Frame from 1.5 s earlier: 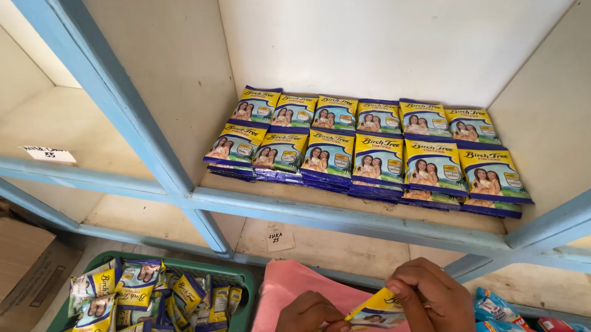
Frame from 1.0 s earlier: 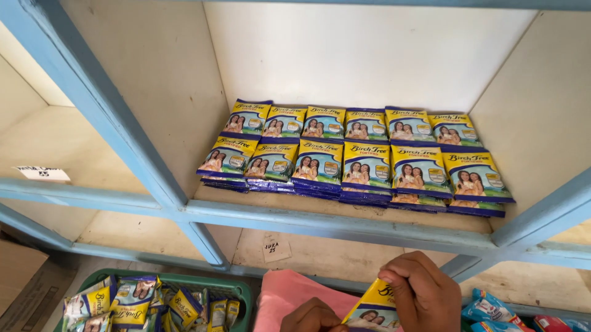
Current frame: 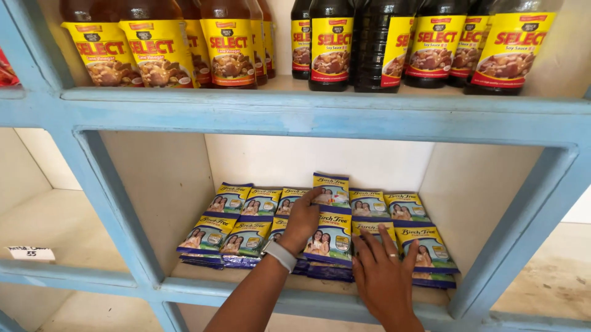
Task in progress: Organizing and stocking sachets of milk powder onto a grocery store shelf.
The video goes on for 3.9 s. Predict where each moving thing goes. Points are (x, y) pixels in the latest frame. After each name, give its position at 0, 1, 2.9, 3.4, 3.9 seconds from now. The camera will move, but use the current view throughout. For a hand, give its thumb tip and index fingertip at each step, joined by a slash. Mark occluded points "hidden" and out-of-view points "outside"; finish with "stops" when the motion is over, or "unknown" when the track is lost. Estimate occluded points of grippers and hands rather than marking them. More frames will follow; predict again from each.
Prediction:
left hand: (317, 207)/(323, 189) (358, 214)/(353, 198) outside unknown
right hand: (356, 258)/(356, 237) (348, 260)/(355, 237) outside outside outside

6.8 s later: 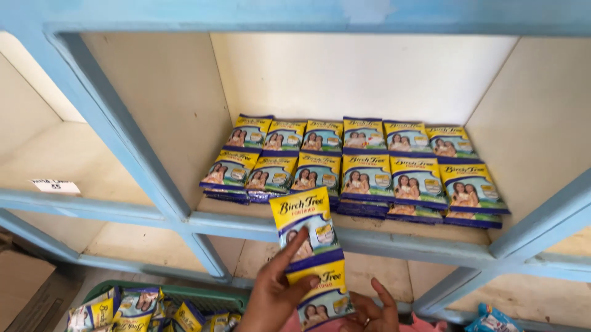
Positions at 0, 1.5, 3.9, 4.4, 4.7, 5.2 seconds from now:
yellow Birch Tree twin sachet: (312, 258) (320, 146) (313, 151) stops
yellow Birch Tree twin sachet: hidden hidden (311, 315) outside (329, 327) (316, 320)
left hand: (317, 280)/(305, 232) (349, 136)/(339, 118) (285, 327)/(278, 303) unknown
right hand: (346, 318)/(370, 280) (335, 189)/(330, 175) (328, 322)/(326, 310) outside/(356, 308) outside/(341, 318) outside

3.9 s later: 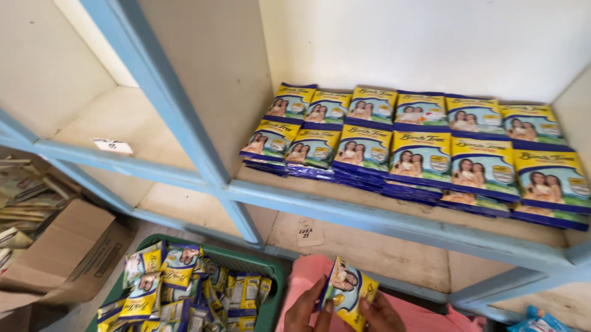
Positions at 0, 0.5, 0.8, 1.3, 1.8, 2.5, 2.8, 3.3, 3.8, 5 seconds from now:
yellow Birch Tree twin sachet: (348, 292) (379, 322) (369, 308) (356, 300) (359, 297) (409, 302) (389, 287) (342, 261) (317, 124) (326, 119)
right hand: (364, 301)/(362, 289) (396, 323)/(399, 294) (383, 322)/(383, 302) outside/(377, 321) outside/(382, 319) (430, 301)/(441, 286) (410, 305)/(415, 288) (364, 305)/(369, 275) (338, 185)/(325, 170) (340, 162)/(331, 149)

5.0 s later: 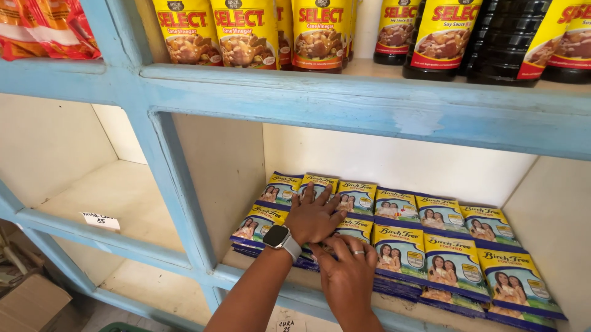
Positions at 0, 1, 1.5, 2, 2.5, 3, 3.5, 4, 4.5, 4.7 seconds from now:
left hand: (344, 214)/(338, 194) outside outside outside outside outside outside outside outside outside
right hand: (321, 258)/(313, 244) outside outside outside outside outside outside outside outside outside

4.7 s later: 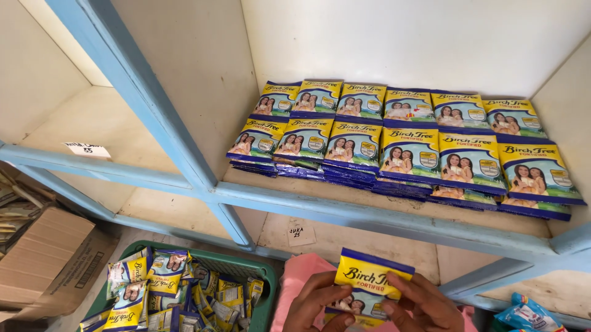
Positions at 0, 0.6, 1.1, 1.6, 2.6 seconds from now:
yellow Birch Tree twin sachet: (369, 289) (376, 296) (348, 234) (266, 107) (270, 115)
left hand: (351, 317)/(345, 289) (363, 318)/(363, 292) (325, 286)/(322, 283) (263, 174)/(259, 154) (285, 170)/(269, 149)
right hand: (386, 304)/(391, 274) (394, 302)/(409, 258) (371, 227)/(390, 175) (283, 88)/(295, 36) (251, 112)/(262, 91)

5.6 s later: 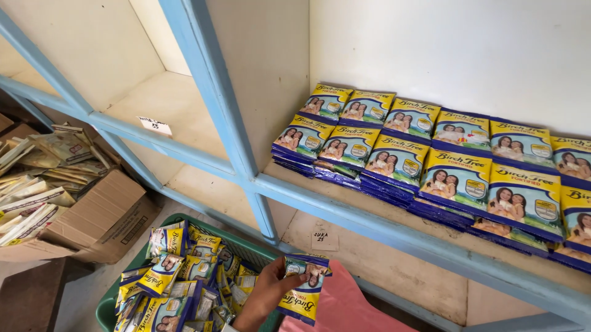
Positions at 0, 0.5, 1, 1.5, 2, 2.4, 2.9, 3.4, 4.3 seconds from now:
yellow Birch Tree twin sachet: (303, 288) (337, 308) outside outside outside outside outside outside outside
left hand: (303, 277)/(304, 265) (335, 307)/(335, 288) outside outside/(377, 323) (371, 328)/(370, 321) (357, 315)/(364, 306) outside outside/(349, 299) outside/(352, 290)

